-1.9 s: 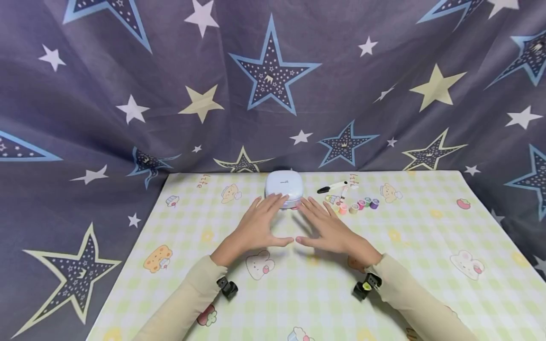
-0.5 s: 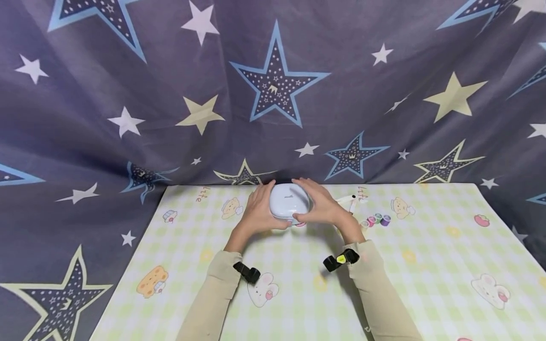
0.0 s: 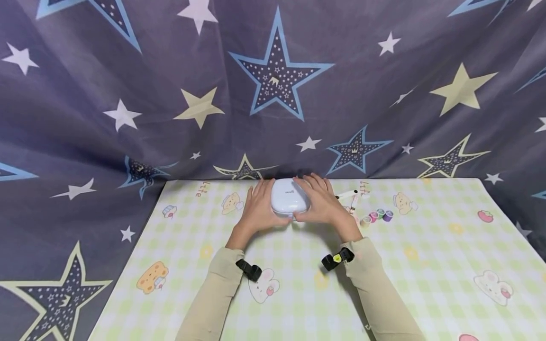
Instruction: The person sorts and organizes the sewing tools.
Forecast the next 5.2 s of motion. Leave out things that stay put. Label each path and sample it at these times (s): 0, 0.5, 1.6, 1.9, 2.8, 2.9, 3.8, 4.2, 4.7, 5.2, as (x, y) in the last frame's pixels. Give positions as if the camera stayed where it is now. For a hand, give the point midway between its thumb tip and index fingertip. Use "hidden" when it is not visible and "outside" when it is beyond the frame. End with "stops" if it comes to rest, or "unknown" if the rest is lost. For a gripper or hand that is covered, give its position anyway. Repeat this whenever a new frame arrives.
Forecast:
right hand: (287, 196) (286, 198) (285, 200) (285, 199) (285, 198) (285, 198) (284, 199) (286, 199) (286, 197) (287, 184)

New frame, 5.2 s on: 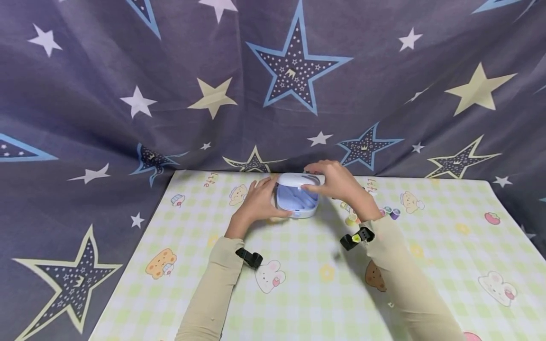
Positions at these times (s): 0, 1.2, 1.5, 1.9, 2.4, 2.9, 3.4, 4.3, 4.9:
right hand: (296, 179) (306, 153) (306, 151) (307, 148) (309, 147) (308, 147) (309, 147) (310, 147) (288, 166)

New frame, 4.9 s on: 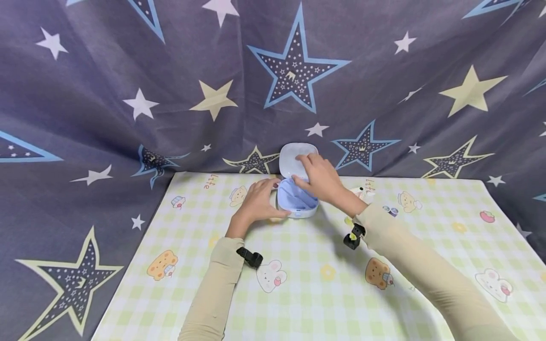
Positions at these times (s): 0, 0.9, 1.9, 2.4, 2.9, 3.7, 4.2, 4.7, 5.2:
blue divided insert tray: (295, 196) (289, 195) (288, 196) (288, 196) (288, 196) (289, 193) (303, 175) (360, 168) (405, 179)
right hand: (288, 167) (285, 188) (286, 188) (286, 188) (286, 188) (286, 183) (301, 167) (357, 159) (400, 171)

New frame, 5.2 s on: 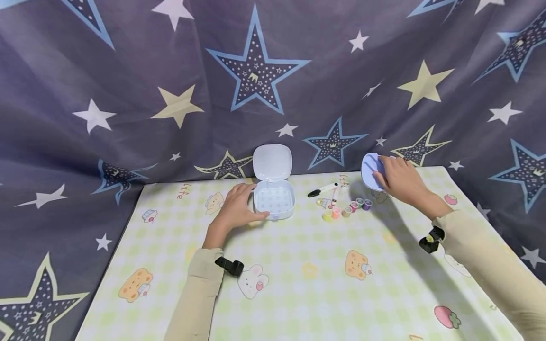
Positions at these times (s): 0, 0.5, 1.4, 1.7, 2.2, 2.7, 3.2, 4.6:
blue divided insert tray: (375, 171) (382, 182) (380, 194) stops
right hand: (369, 165) (376, 176) (374, 187) (373, 188) stops

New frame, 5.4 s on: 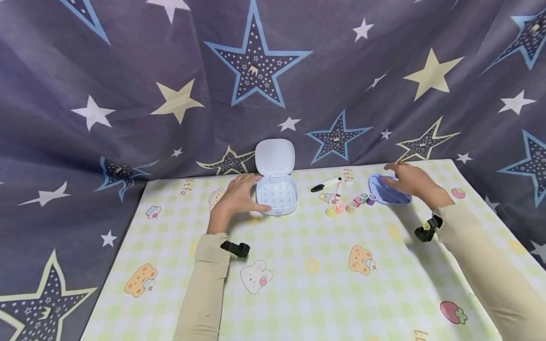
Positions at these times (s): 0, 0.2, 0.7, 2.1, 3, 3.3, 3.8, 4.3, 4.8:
yellow thread spool: (331, 211) (331, 211) (331, 211) (330, 209) (329, 210) (318, 201) (297, 179) (277, 174) (274, 176)
right hand: (374, 175) (362, 173) (321, 190) (322, 205) (319, 206) (312, 196) (291, 177) (271, 173) (267, 174)

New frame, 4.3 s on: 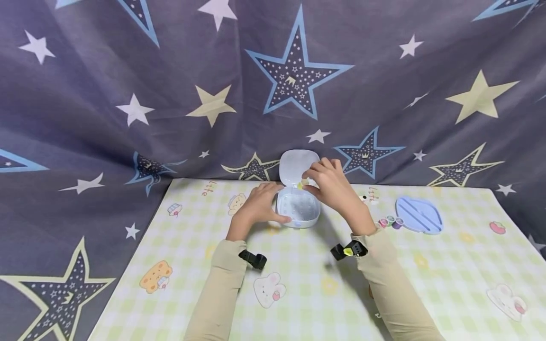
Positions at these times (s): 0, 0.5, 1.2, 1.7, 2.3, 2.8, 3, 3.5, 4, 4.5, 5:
yellow thread spool: (301, 185) (297, 186) (291, 189) (291, 196) (286, 201) stops
right hand: (296, 183) (292, 184) (285, 188) (285, 194) (279, 196) (279, 198) (279, 199) (277, 199) (278, 199) (289, 188) (331, 195)

